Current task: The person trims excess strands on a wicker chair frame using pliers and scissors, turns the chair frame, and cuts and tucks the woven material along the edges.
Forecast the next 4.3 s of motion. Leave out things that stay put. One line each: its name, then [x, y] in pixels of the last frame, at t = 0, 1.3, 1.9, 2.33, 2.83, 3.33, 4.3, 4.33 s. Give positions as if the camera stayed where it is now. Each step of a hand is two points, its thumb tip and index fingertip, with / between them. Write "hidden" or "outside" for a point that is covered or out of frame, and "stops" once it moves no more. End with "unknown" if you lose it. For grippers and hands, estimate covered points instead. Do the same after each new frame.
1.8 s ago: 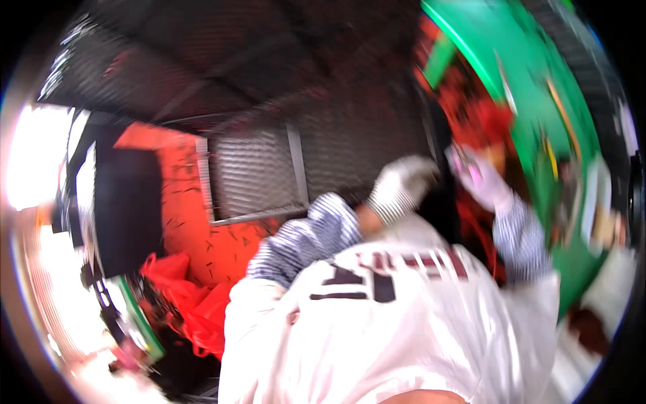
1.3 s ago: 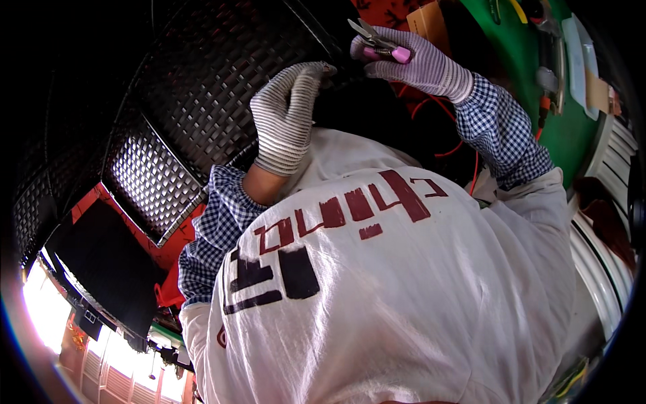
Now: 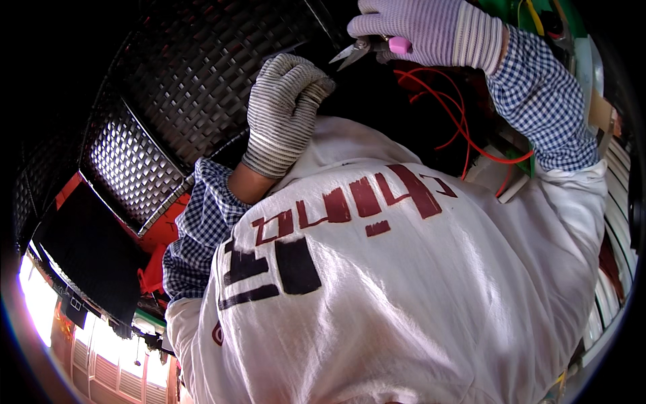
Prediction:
black wicker chair frame: [136, 86] [152, 69] [145, 76] [144, 71] [132, 75] [126, 74] [117, 97] [118, 94]
pink-handled snips: [371, 47] [359, 54] [349, 53] [358, 54] [503, 28] hidden hidden hidden
left hand: [317, 84]/[322, 77] [313, 85]/[318, 79] [306, 84]/[311, 78] [308, 76]/[314, 74] [248, 62]/[230, 23] [307, 62]/[308, 48] [290, 23]/[292, 8] [286, 23]/[289, 12]
right hand: [388, 41]/[365, 27] [372, 51]/[366, 34] [357, 53]/[343, 35] [361, 56]/[349, 36] unknown

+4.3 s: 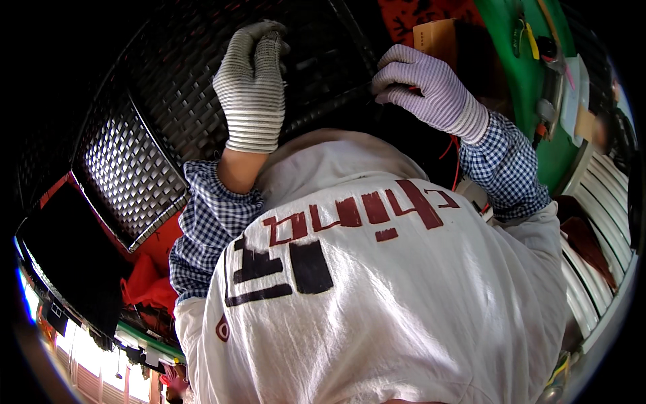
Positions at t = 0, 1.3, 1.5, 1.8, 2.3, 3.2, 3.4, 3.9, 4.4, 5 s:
black wicker chair frame: [136, 91] [123, 4] hidden hidden hidden hidden hidden hidden hidden [99, 27]
pink-handled snips: [569, 73] hidden hidden hidden hidden hidden [577, 79] [548, 123] [412, 123] [384, 141]
left hand: [295, 43]/[300, 32] [324, 62]/[321, 59] [315, 55]/[314, 53] [334, 52]/[328, 51] [332, 43]/[324, 45] [333, 46]/[324, 48] [333, 45]/[325, 46] [338, 45]/[331, 45] [364, 52]/[355, 51] [349, 61]/[340, 62]
right hand: [383, 96]/[378, 86] [561, 56]/[564, 59] [550, 41]/[557, 49] [540, 46]/[542, 53] [539, 33]/[547, 41] [548, 35]/[550, 41] [575, 44]/[570, 43] [505, 32]/[494, 18] [406, 64]/[406, 56] [390, 84]/[390, 72]

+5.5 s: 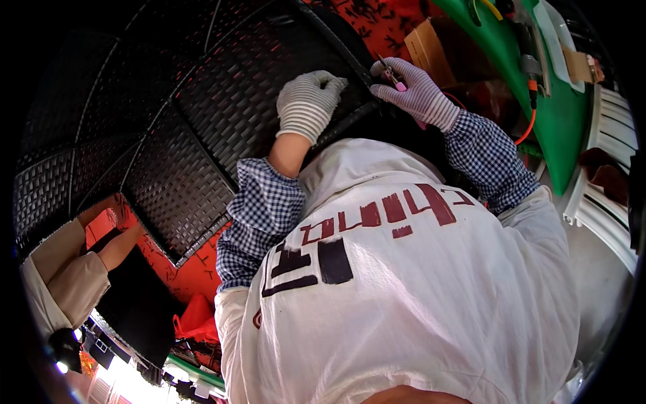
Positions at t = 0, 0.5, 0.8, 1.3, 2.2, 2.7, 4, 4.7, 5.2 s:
black wicker chair frame: [161, 111] [172, 109] [172, 116] [161, 112] [176, 112] [182, 115] [173, 120] [171, 112] [172, 104]
pink-handled snips: [394, 78] [437, 51] [409, 74] [387, 92] [397, 98] [395, 113] [389, 102] [390, 97] [391, 94]
black wicker strand offcuts: hidden [341, 86] [341, 85] [343, 85] [349, 83] [356, 84] hidden hidden hidden
left hand: [344, 77]/[336, 85] [339, 84]/[337, 86] [335, 77]/[337, 84] [346, 87]/[343, 87] [348, 81]/[346, 89] [356, 81]/[350, 91] [358, 67]/[354, 83] [351, 67]/[352, 81] [350, 68]/[352, 77]
right hand: [375, 90]/[375, 69] [428, 57]/[418, 32] [396, 89]/[382, 62] [364, 126]/[356, 70] [376, 87]/[390, 116] [370, 108]/[391, 131] [360, 89]/[383, 118] [357, 84]/[384, 111] [361, 84]/[387, 110]

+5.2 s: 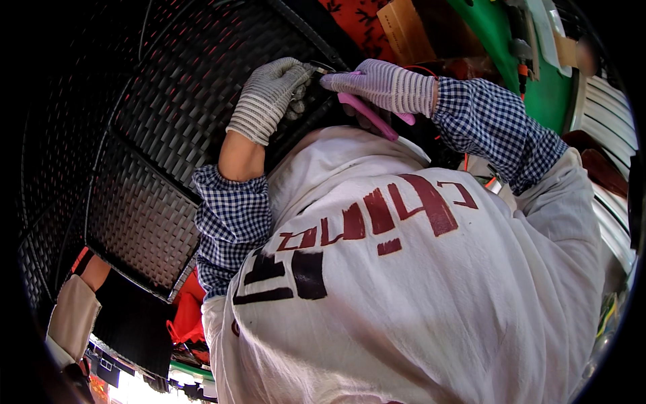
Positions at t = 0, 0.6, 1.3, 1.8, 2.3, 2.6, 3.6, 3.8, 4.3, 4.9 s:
black wicker chair frame: [131, 126] [130, 130] [137, 127] [132, 135] [96, 130] [96, 130] [99, 123] [100, 123] stops
pink-handled snips: [353, 89] [351, 91] [355, 92] [366, 56] [329, 48] [337, 47] [317, 31] [318, 27] [299, 16] [295, 15]
black wicker strand offcuts: hidden hidden hidden [284, 64] [196, 28] [208, 1] hidden hidden hidden hidden
left hand: [308, 66]/[311, 75] [308, 66]/[313, 75] [309, 66]/[313, 75] [272, 52]/[284, 60] [202, 32]/[209, 32] [205, 11]/[203, 8] outside outside outside outside
right hand: [320, 82]/[351, 106] [316, 77]/[345, 111] [322, 79]/[350, 109] [343, 52]/[355, 83] [310, 46]/[309, 66] [317, 50]/[317, 70] [281, 36]/[309, 48] [281, 30]/[308, 45] [264, 14]/[292, 35] [257, 2]/[292, 29]

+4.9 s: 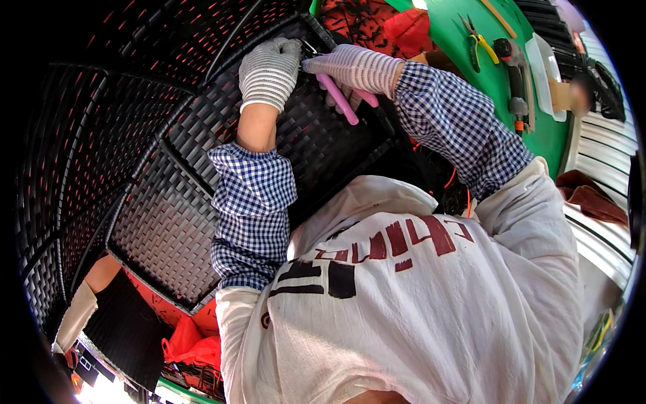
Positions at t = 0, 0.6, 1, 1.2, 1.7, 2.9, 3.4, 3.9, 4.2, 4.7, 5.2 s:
black wicker chair frame: [151, 131] [151, 130] [152, 136] [153, 128] [157, 127] [148, 143] [183, 141] [163, 152] [172, 130] [130, 102] [107, 64]
pink-handled snips: [333, 77] [332, 77] [332, 79] [337, 81] [333, 83] [358, 87] [380, 81] [366, 89] [372, 92] [361, 88] [357, 76]
left hand: [297, 38]/[289, 42] [295, 37]/[291, 46] [296, 39]/[291, 45] [298, 41]/[293, 45] [298, 42]/[293, 44] [257, 58]/[252, 63] [124, 294]/[122, 308] [228, 106]/[216, 102] [325, 56]/[301, 50] [297, 59]/[292, 59] [296, 52]/[292, 51]
right hand: [304, 60]/[329, 88] [306, 63]/[323, 87] [299, 58]/[311, 78] [303, 60]/[317, 79] [300, 60]/[312, 81] [352, 89]/[361, 73] [367, 81]/[374, 64] [357, 89]/[364, 74] [362, 94]/[370, 76] [352, 90]/[357, 74] [350, 85]/[355, 69]

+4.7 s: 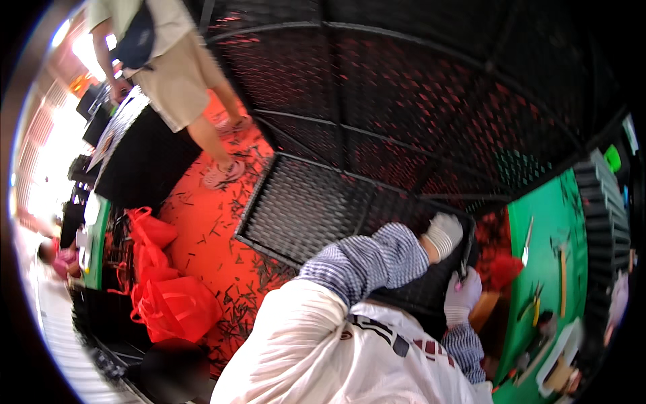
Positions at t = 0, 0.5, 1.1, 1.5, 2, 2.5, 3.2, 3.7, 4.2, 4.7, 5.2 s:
black wicker chair frame: [389, 141] [406, 106] [409, 100] [407, 91] [409, 97] [406, 105] [373, 154] [387, 175] [383, 206] [387, 223] [381, 227]
pink-handled snips: [461, 276] [465, 268] [467, 264] [469, 261] [468, 262] [467, 266] [459, 267] [523, 254] hidden hidden hidden
left hand: [454, 228]/[451, 225] [454, 223]/[452, 219] [458, 224]/[458, 221] [393, 172]/[396, 164] [259, 179]/[249, 176] [275, 183]/[267, 188] [421, 260]/[427, 243] [423, 296]/[437, 281] [422, 291]/[434, 281] [423, 307]/[426, 296] [426, 312]/[429, 298]
right hand: [456, 272]/[467, 266] [457, 269]/[468, 264] [458, 267]/[470, 261] [461, 265]/[470, 263] [462, 264]/[470, 262] [459, 267]/[471, 264] [453, 269]/[461, 264] [518, 251]/[531, 246] [468, 296]/[466, 290] [445, 313]/[445, 305] [447, 307]/[445, 303]

